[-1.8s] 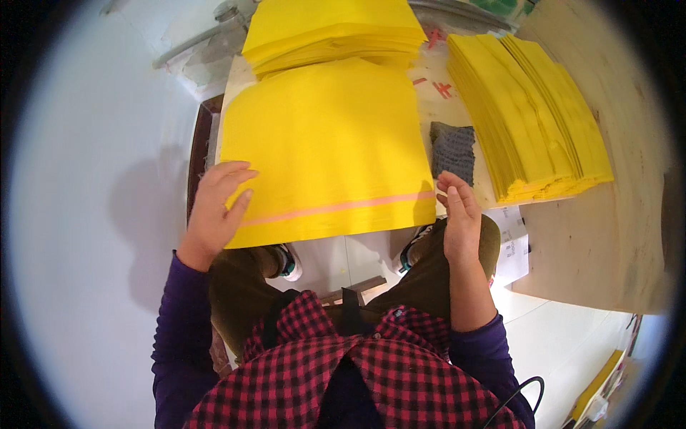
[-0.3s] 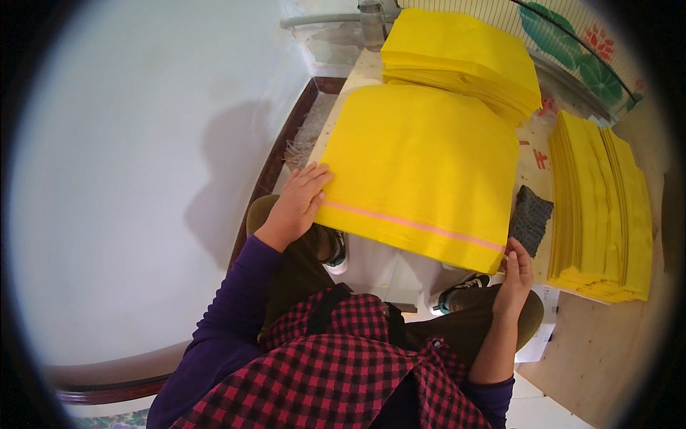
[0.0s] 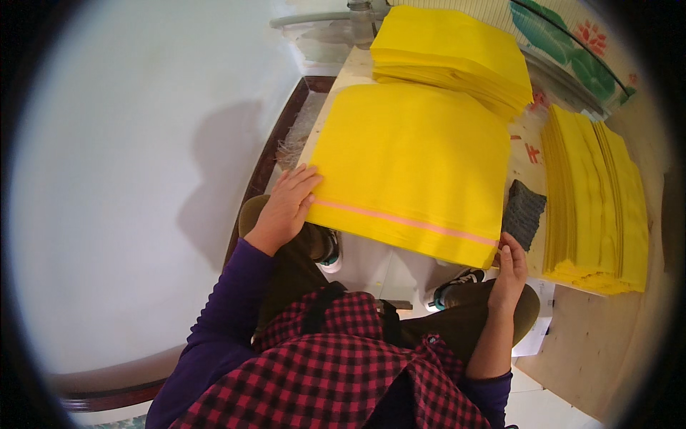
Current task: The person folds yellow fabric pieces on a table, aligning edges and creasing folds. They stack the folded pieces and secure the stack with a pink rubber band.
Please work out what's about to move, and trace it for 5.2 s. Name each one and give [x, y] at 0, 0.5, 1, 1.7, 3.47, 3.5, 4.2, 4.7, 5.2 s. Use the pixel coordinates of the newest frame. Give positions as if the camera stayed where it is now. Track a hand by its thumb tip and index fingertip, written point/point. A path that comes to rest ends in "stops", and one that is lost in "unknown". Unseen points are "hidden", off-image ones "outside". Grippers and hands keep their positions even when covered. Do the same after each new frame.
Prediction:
left hand: [310, 197]/[319, 177] [306, 199]/[317, 178] [305, 198]/[316, 179] [304, 198]/[315, 178] [300, 180]/[307, 167] [300, 181]/[307, 168] [347, 196]/[354, 170] [332, 197]/[340, 174] [274, 165]/[289, 155]
right hand: [507, 246]/[504, 235] [498, 246]/[503, 235] [487, 238]/[493, 226] [491, 234]/[495, 228] [485, 253]/[499, 229] [485, 253]/[499, 229] [465, 261]/[495, 233] [467, 265]/[493, 236] [480, 263]/[499, 234]

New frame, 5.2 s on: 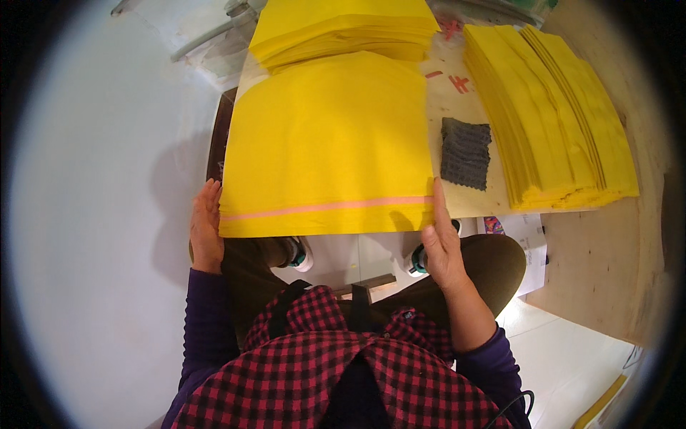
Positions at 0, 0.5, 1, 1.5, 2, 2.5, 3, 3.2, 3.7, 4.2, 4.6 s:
left hand: [196, 197]/[211, 181] [200, 195]/[214, 180] [256, 192]/[260, 160] [369, 197]/[380, 166] [385, 204]/[393, 173] [385, 203]/[394, 173] [392, 216]/[395, 172] [395, 225]/[397, 171] [394, 230]/[393, 177] [384, 212]/[394, 177] [389, 217]/[395, 171]
right hand: [424, 223]/[442, 183] [440, 215]/[448, 180] [454, 163]/[461, 139] [461, 155]/[462, 147] [446, 203]/[450, 198] [418, 223]/[431, 214] [418, 211]/[434, 204] [419, 206]/[439, 195] [412, 197]/[432, 185] [427, 186]/[433, 166] [418, 186]/[425, 176]

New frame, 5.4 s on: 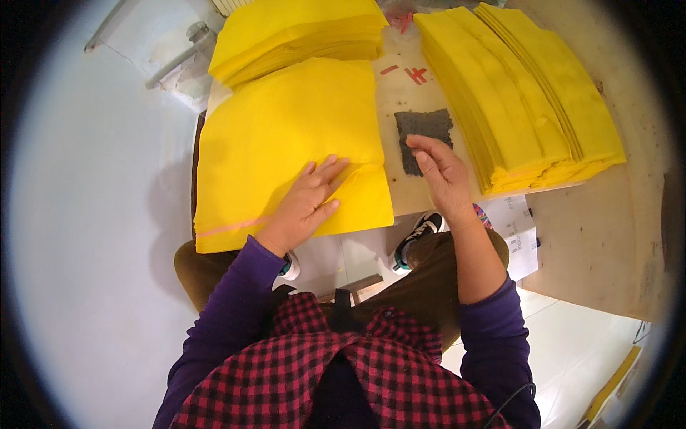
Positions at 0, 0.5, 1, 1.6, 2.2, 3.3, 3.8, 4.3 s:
left hand: [339, 206]/[344, 178] [341, 219]/[357, 179] [344, 221]/[356, 179] [345, 216]/[357, 179] [265, 236]/[275, 200] [216, 231]/[231, 209] stops

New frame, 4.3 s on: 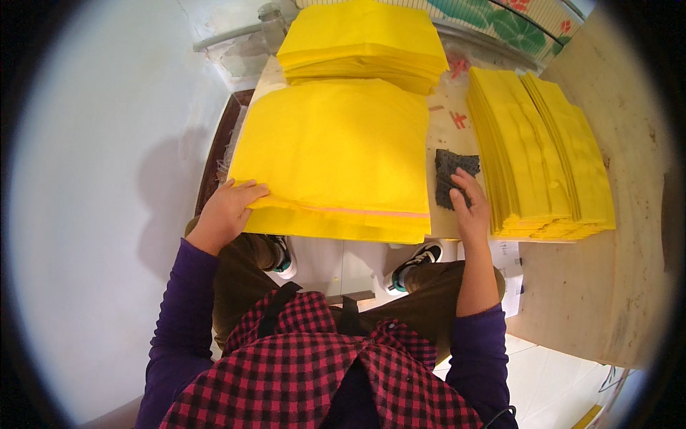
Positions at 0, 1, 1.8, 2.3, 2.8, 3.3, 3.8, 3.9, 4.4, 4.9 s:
yellow fabric sheets with pink stripe: [334, 154] [328, 155] [320, 158] [320, 154] [315, 162] [319, 163] [318, 162] [320, 163] [326, 163] [327, 164]
left hand: [246, 205]/[263, 190] [223, 206]/[228, 182] [240, 195]/[240, 172] [239, 194]/[240, 184] [232, 181]/[240, 171] [236, 179]/[242, 182] [230, 170]/[238, 170] [233, 177]/[241, 174] stops
right hand: [448, 190]/[454, 177] [415, 211]/[414, 201] [419, 214]/[420, 199] [421, 199]/[420, 190] [434, 176]/[432, 170] [430, 173]/[426, 169] [426, 170]/[423, 164] [424, 176]/[421, 172] [453, 185]/[460, 184] [463, 183]/[467, 180]

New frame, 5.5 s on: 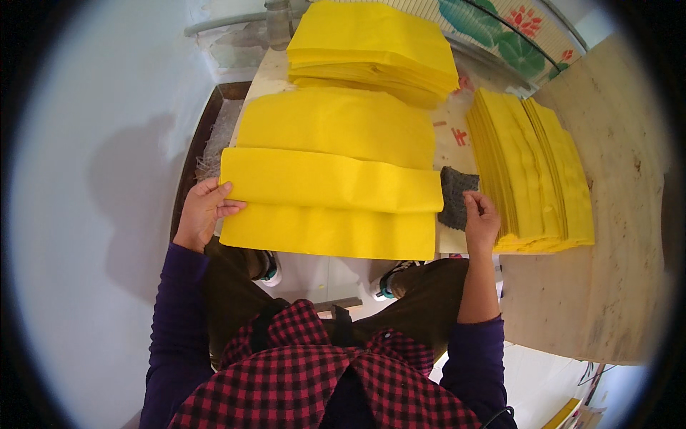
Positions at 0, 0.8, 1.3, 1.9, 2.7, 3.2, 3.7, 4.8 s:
yellow fabric sheets with pink stripe: [332, 174] [327, 175] [326, 174] [318, 176] [324, 175] [323, 175] [315, 175] [331, 175]
left hand: [228, 182]/[235, 179] [236, 193]/[241, 180] [238, 199]/[242, 183] [215, 168]/[240, 174] [238, 184]/[245, 182] [241, 200]/[247, 181] [237, 192]/[245, 180] [228, 205]/[233, 196]
right hand: [465, 198]/[466, 193] [428, 197]/[447, 174] [360, 202]/[360, 160] [348, 233]/[343, 225] [368, 278]/[371, 261] [347, 220]/[348, 177] [321, 211]/[319, 184] [428, 229]/[433, 204]

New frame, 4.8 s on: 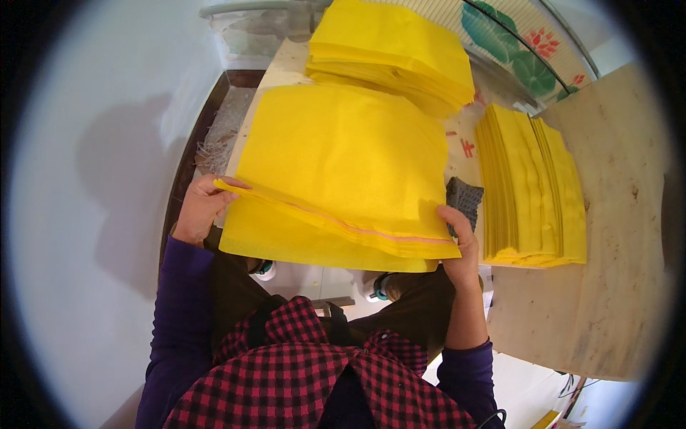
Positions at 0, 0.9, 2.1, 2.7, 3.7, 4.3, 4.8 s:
left hand: [233, 196]/[239, 187] [239, 177]/[245, 174] [242, 177]/[248, 171] [235, 185]/[236, 183] [237, 187]/[232, 187] [238, 186]/[233, 185] [246, 179]/[239, 182]
right hand: [432, 236]/[440, 213] [434, 207]/[434, 200] [441, 211]/[451, 192] [442, 209]/[454, 188] [433, 221]/[448, 196] [431, 217]/[447, 194] [416, 212]/[428, 176]

